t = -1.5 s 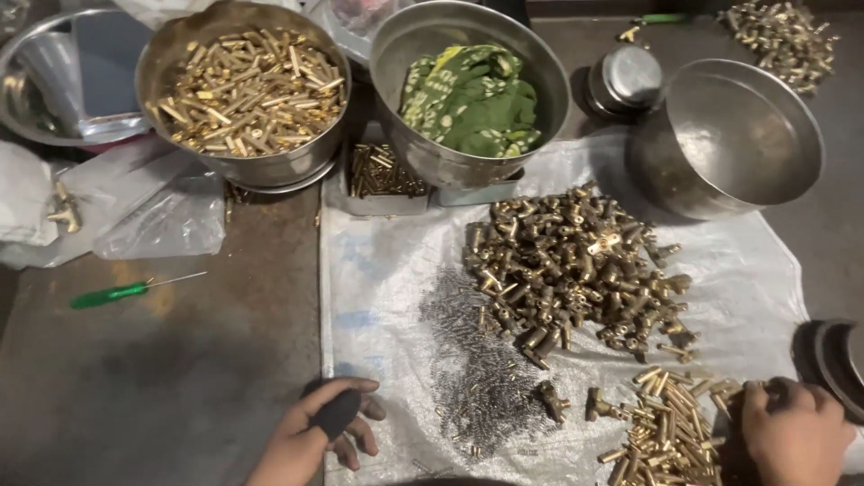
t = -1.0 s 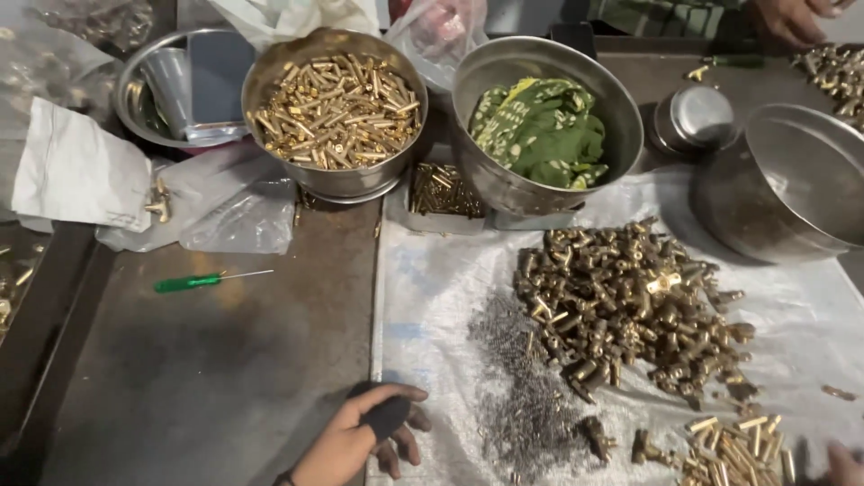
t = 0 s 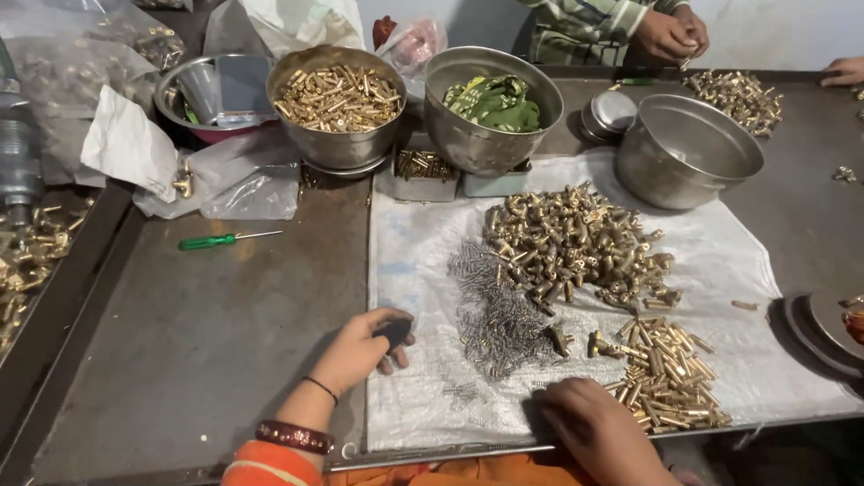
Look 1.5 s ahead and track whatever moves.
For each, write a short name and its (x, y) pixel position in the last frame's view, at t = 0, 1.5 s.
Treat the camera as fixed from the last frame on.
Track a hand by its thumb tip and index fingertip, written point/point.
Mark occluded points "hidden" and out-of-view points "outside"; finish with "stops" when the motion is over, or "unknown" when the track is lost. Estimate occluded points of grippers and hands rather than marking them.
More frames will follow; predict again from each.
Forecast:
pile of brass pins: (664, 375) (618, 345)
right hand: (548, 415)/(544, 394) (570, 412)/(559, 392)

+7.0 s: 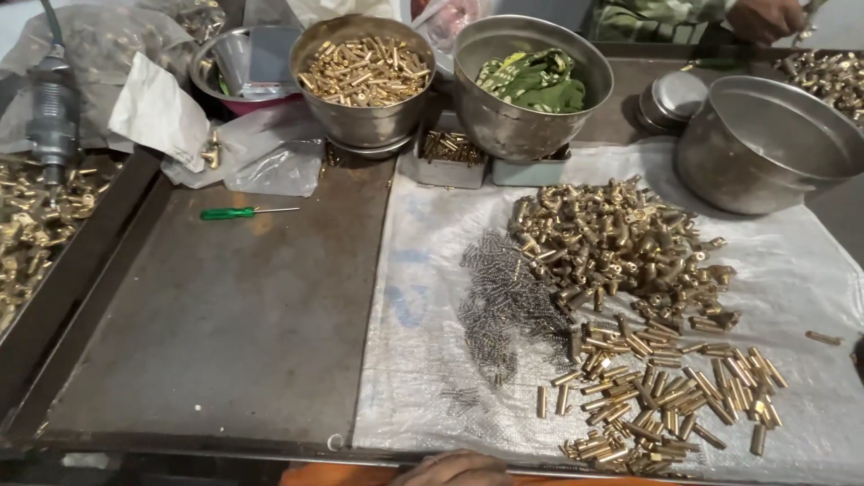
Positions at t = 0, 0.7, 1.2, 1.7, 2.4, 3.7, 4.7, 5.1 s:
T-shaped brass fitting: hidden hidden hidden hidden hidden (521, 321) (515, 308) (550, 352)

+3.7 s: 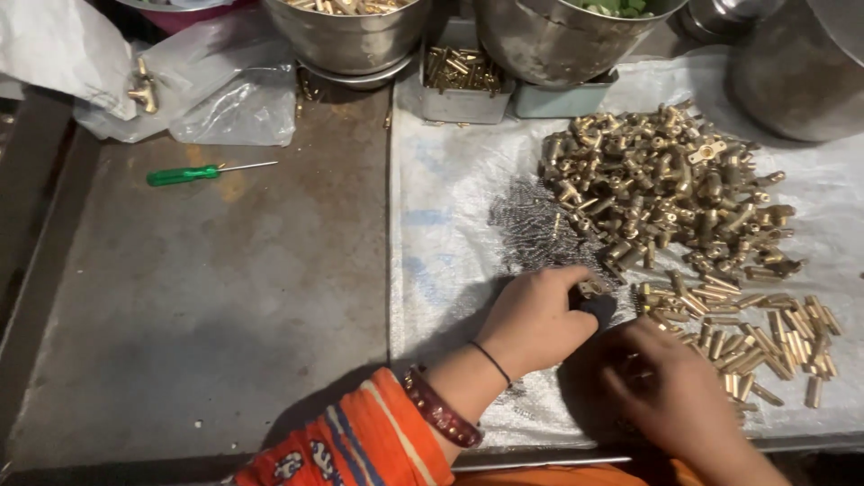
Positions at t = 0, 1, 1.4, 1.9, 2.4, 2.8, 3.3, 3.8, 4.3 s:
T-shaped brass fitting: (589, 288) (586, 274) (622, 323) (621, 337) (592, 282) (603, 299) (621, 344) (625, 356) (627, 363)
small brass pin: hidden hidden hidden hidden hidden (674, 317) (652, 336) (641, 354) (638, 359)
left hand: (592, 313)/(603, 285) (581, 302)/(591, 263) (607, 348)/(631, 312) (608, 369)/(641, 344) (606, 308)/(628, 289) (590, 330)/(626, 301) (600, 373)/(632, 344) (621, 380)/(624, 364) (612, 396)/(633, 393)
right hand: (610, 370)/(616, 342) (539, 435)/(510, 403) (684, 327)/(683, 303) (673, 346)/(664, 338) (643, 378)/(629, 339) (682, 340)/(687, 315) (680, 340)/(664, 318) (664, 362)/(678, 347) (668, 360)/(667, 354)

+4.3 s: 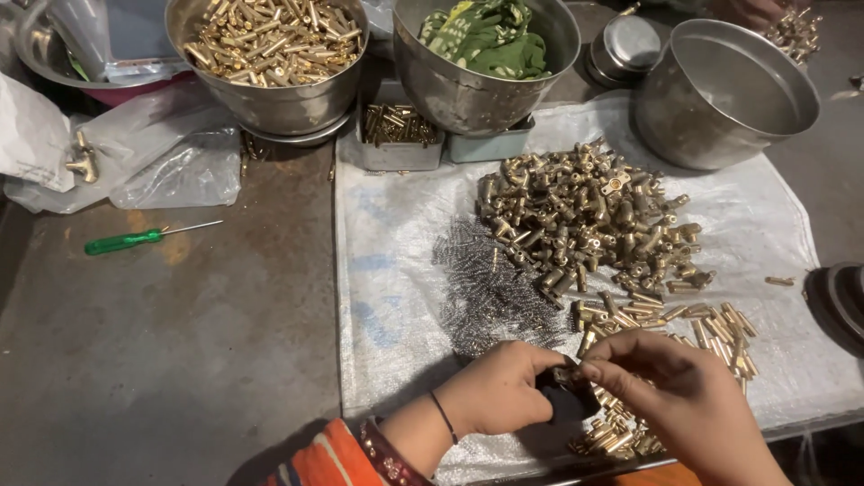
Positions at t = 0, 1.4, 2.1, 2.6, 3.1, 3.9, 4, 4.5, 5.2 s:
T-shaped brass fitting: (567, 375) (534, 348) (543, 359) (543, 362) (548, 374) hidden hidden hidden hidden
T-shaped brass fitting: (582, 316) (582, 316) (582, 316) (582, 316) (582, 316) (558, 315) (555, 315) (540, 314) (509, 327)
left hand: (556, 409)/(575, 403) (536, 324)/(552, 364) (539, 333)/(551, 349) (541, 337)/(559, 352) (549, 353)/(573, 362) (510, 322)/(537, 308) (524, 328)/(549, 316) (537, 348)/(552, 329) (514, 359)/(534, 331)
right hand: (597, 368)/(599, 361) (584, 377)/(579, 356) (566, 360)/(570, 346) (566, 361)/(570, 348) (566, 376)/(573, 363) (611, 325)/(607, 293) (613, 332)/(608, 302) (586, 322)/(582, 305) (580, 367)/(585, 336)

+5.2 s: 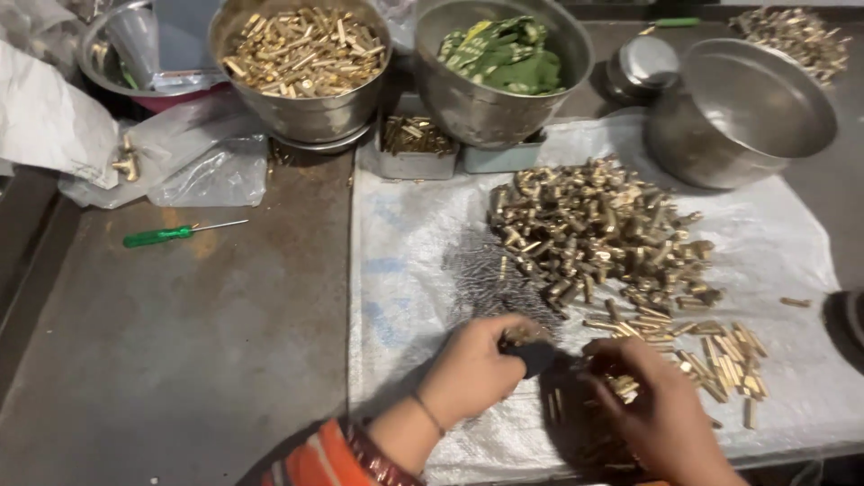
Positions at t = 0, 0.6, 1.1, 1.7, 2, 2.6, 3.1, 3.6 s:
T-shaped brass fitting: (520, 337) (524, 417) (507, 435) (506, 425) (497, 423) (500, 411) stops
left hand: (523, 369)/(545, 343) (528, 462)/(551, 428) (506, 454)/(512, 427) (504, 456)/(523, 429) (501, 456)/(526, 419) (502, 434)/(527, 411) (505, 446)/(524, 424) (508, 445)/(529, 423)
right hand: (590, 382)/(597, 352) (574, 439)/(570, 399) (531, 432)/(524, 405) (516, 421)/(521, 407) (514, 409)/(527, 392) (589, 401)/(590, 383) (560, 409)/(562, 386) (545, 399)/(538, 386)

